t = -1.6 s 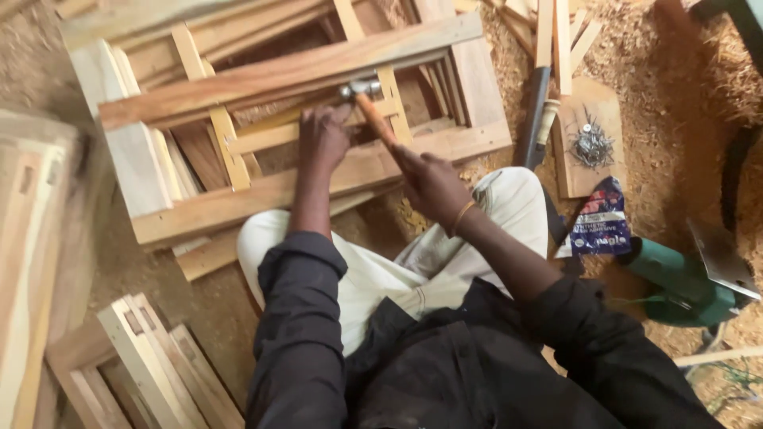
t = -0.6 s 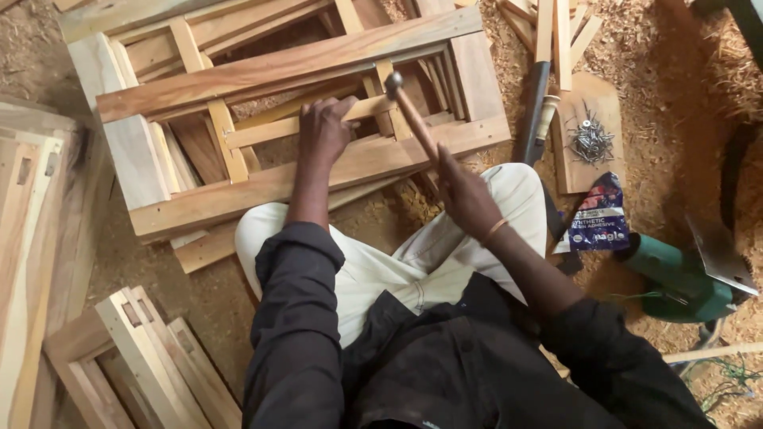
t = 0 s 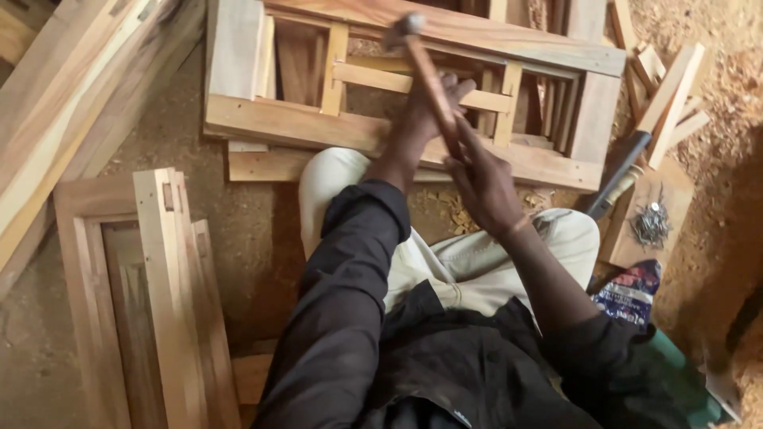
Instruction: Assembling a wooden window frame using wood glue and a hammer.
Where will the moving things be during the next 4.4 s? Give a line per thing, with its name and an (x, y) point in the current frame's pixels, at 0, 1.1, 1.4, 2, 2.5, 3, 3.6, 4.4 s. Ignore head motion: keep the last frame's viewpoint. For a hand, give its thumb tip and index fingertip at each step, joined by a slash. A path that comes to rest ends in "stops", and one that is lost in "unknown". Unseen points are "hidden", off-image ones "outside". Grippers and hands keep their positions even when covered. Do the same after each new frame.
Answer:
ball-peen hammer with wooden handle: (436, 95) (623, 269) (590, 272) (563, 291) (563, 291) (563, 291) (563, 291) (582, 282)
wooden window frame with crossbars: (417, 86) (446, 53) (455, 63) (457, 52) (488, 57) (506, 65) (498, 69) (537, 61)
left hand: (456, 101)/(466, 85) (471, 140)/(475, 94) (467, 139)/(485, 101) (458, 130)/(486, 95) (490, 134)/(518, 102) (515, 141)/(543, 110) (507, 135)/(537, 107) (585, 103)/(588, 101)
right hand: (451, 162)/(463, 114) (603, 304)/(630, 287) (580, 298)/(595, 293) (660, 214)/(659, 211) (668, 219)/(665, 221) (654, 221)/(652, 217) (669, 221)/(676, 216) (619, 258)/(633, 253)

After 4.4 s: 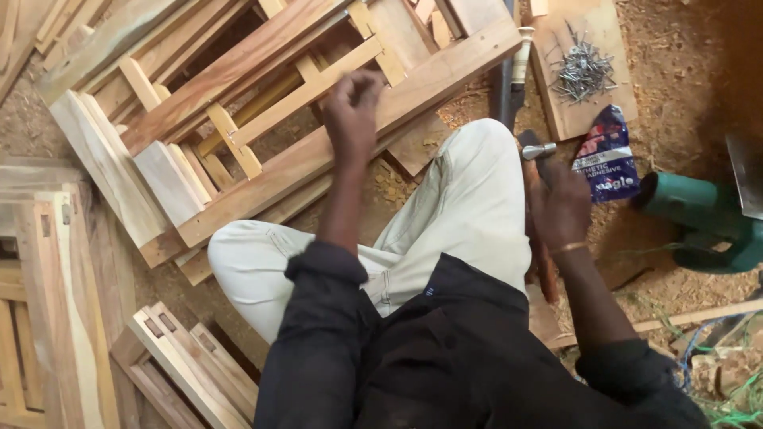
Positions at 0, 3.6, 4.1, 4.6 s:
ball-peen hammer with wooden handle: (536, 209) (414, 82) (429, 68) (497, 107)
right hand: (531, 180)/(540, 166) (406, 98)/(420, 95) (400, 86)/(399, 62) (491, 138)/(503, 125)

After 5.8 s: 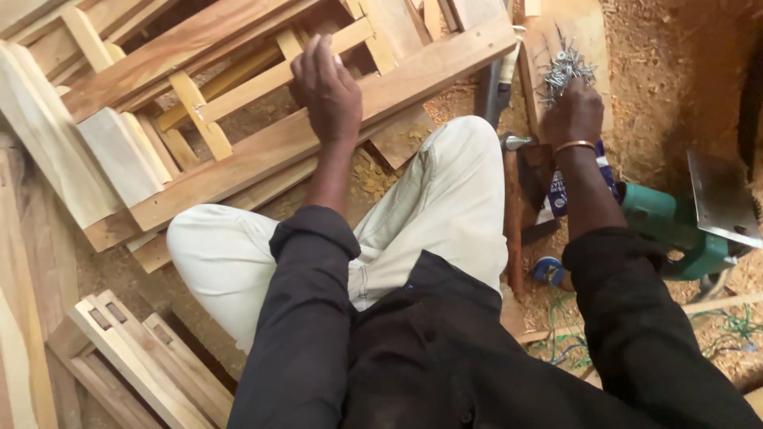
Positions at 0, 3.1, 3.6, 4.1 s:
ball-peen hammer with wooden handle: (514, 209) (418, 33) (432, 39) (406, 49)
right hand: (563, 99)/(566, 95) (434, 79)/(430, 29) (438, 84)/(439, 38) (416, 96)/(414, 46)

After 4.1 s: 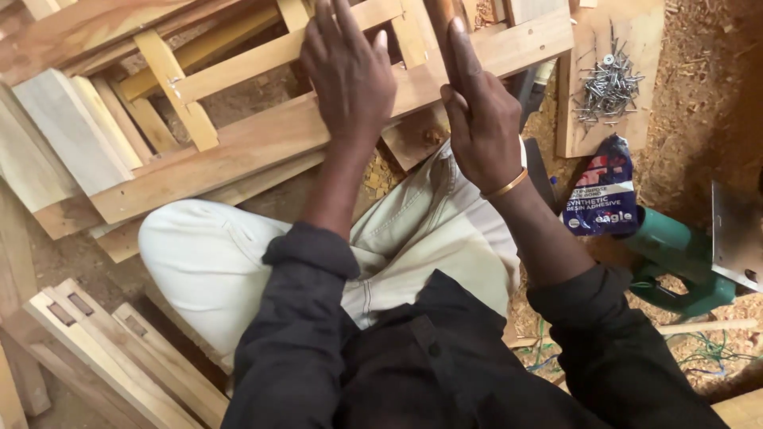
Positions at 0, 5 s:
ball-peen hammer with wooden handle: (444, 21) (397, 128)

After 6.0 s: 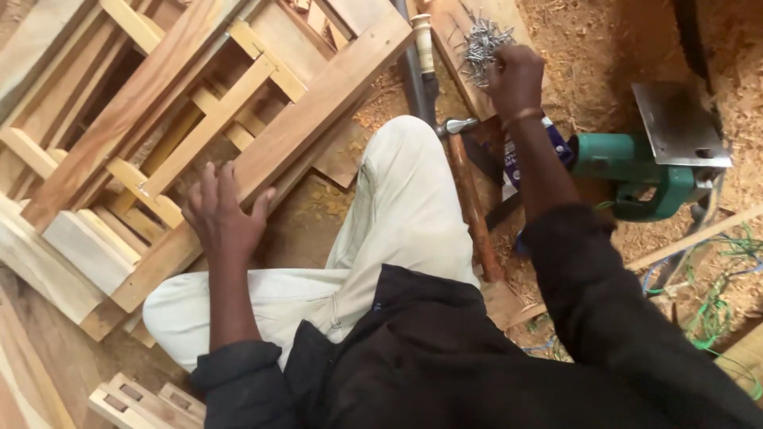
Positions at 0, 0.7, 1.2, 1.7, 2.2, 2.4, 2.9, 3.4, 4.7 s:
ball-peen hammer with wooden handle: (470, 193) (470, 193) (470, 193) (470, 193) (470, 193) (470, 193) (455, 175) (443, 161) (209, 192)
wooden window frame with crossbars: (211, 126) (211, 126) (211, 126) (211, 126) (216, 146) (199, 148) (199, 154) (181, 184) (181, 184)
small steel nail: hidden hidden (477, 49) (373, 184) (240, 146) (243, 134) (285, 123) (291, 117) (282, 133)
left hand: (265, 187)/(231, 163) (250, 203)/(219, 176) (244, 204)/(214, 178) (372, 188)/(363, 174) (240, 145)/(237, 135) (245, 134)/(240, 127) (280, 106)/(277, 109) (287, 113)/(287, 111) (285, 124)/(281, 127)
right hand: (491, 65)/(492, 59) (497, 52)/(501, 50) (478, 52)/(482, 49) (383, 174)/(379, 180) (396, 49)/(406, 40) (393, 52)/(402, 36) (397, 47)/(409, 22) (475, 190)/(471, 158) (380, 184)/(344, 139)

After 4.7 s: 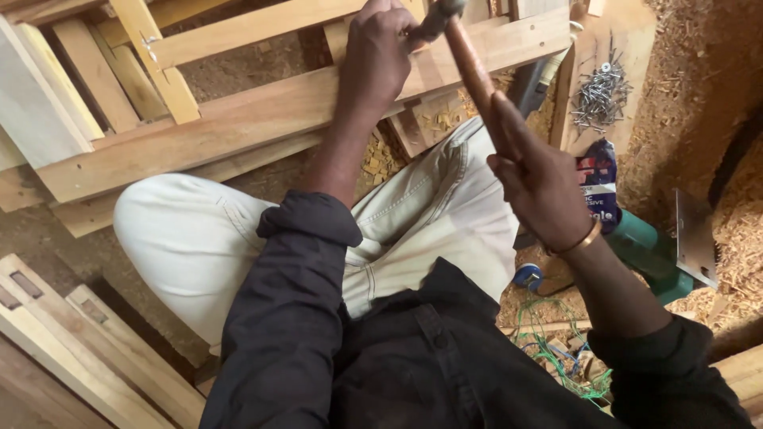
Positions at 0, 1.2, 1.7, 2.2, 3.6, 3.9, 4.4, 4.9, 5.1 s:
ball-peen hammer with wooden handle: (477, 81) hidden hidden hidden outside outside (519, 7) (655, 383) outside
wooden window frame with crossbars: (272, 24) (272, 24) (272, 24) (272, 24) outside (275, 1) outside outside outside
left hand: (419, 32)/(416, 32) (383, 23)/(372, 15) (394, 15)/(373, 9) unknown
right hand: (489, 159)/(499, 94) (482, 144)/(488, 87) (481, 141)/(495, 84) (511, 139)/(542, 83) (499, 132)/(517, 77) (515, 141)/(540, 90) (487, 132)/(492, 81) (477, 190)/(498, 139) (478, 236)/(480, 191)

